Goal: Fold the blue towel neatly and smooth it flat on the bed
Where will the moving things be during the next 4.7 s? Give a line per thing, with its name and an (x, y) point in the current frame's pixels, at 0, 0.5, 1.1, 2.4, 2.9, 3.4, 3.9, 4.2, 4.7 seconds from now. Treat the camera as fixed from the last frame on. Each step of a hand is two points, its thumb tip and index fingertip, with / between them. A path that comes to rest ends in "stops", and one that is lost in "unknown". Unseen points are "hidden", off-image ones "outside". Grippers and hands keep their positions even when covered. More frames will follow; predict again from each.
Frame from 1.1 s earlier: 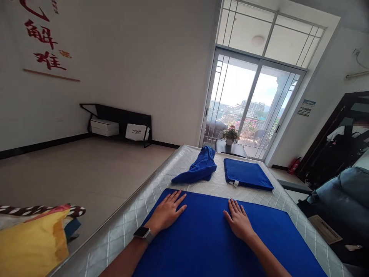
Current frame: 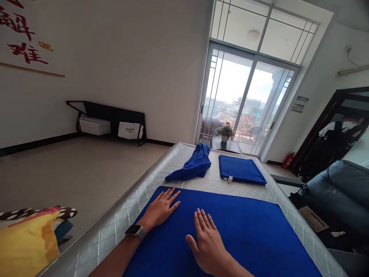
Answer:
right hand: (190, 235)/(195, 213) (214, 241)/(219, 219) (287, 243)/(287, 231) (271, 213)/(273, 204) (272, 213)/(273, 205) (193, 205)/(196, 193) (240, 208)/(241, 198) (276, 213)/(277, 205) (281, 208)/(277, 206)

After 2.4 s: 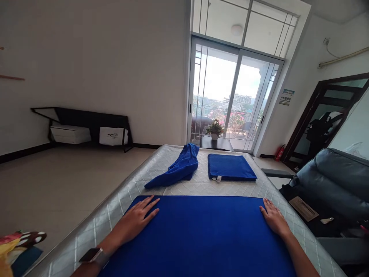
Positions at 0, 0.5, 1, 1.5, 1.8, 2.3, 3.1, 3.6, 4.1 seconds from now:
left hand: (156, 211)/(159, 199) (151, 208)/(151, 197) (151, 208)/(151, 197) (150, 209)/(150, 196) (149, 210)/(150, 197) (152, 212)/(154, 202) outside/(315, 268) (305, 276)/outside (302, 264)/(299, 266)
right hand: (262, 209)/(264, 200) (263, 209)/(264, 200) (174, 214)/(179, 199) (229, 209)/(230, 197) (267, 209)/(268, 200) (272, 203)/(268, 201) (270, 202)/(269, 202) stops

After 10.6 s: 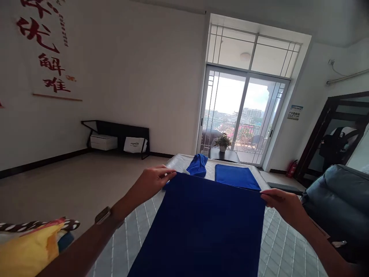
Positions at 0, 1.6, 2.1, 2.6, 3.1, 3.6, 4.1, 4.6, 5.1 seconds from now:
left hand: (178, 174)/(178, 174) (207, 235)/(207, 239) (220, 235)/(220, 236) (226, 241)/(223, 242) (231, 248)/(233, 231) (191, 242)/(192, 221) (177, 244)/(175, 224) (230, 219)/(228, 208) (207, 207)/(203, 199)
right hand: (263, 197)/(261, 196) (217, 250)/(219, 252) unknown

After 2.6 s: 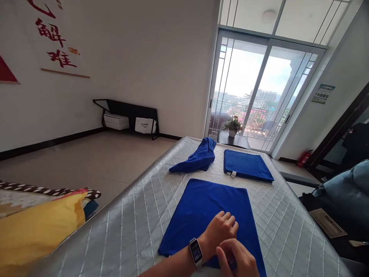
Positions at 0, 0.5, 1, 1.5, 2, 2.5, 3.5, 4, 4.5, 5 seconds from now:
left hand: (237, 232)/(233, 232) (243, 241)/(245, 223) (200, 227)/(200, 207) (186, 228)/(183, 207) (242, 210)/(239, 197) (216, 194)/(212, 185) (200, 188)/(194, 179) unknown
right hand: (217, 249)/(220, 252) (244, 229)/(246, 213) (242, 232)/(243, 215) (239, 212)/(242, 200) (238, 203)/(239, 193) (239, 201)/(241, 192) (245, 195)/(246, 186) unknown

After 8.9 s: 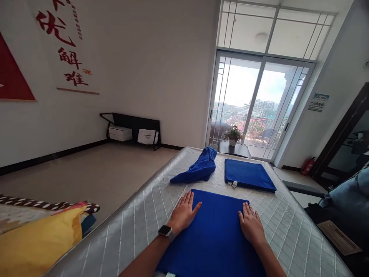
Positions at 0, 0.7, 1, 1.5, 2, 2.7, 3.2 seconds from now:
left hand: (201, 204)/(193, 193) (200, 203)/(191, 191) (243, 212)/(243, 205) (207, 206)/(206, 194) (197, 201)/(191, 190) (242, 223)/(239, 208) (206, 214)/(203, 200)

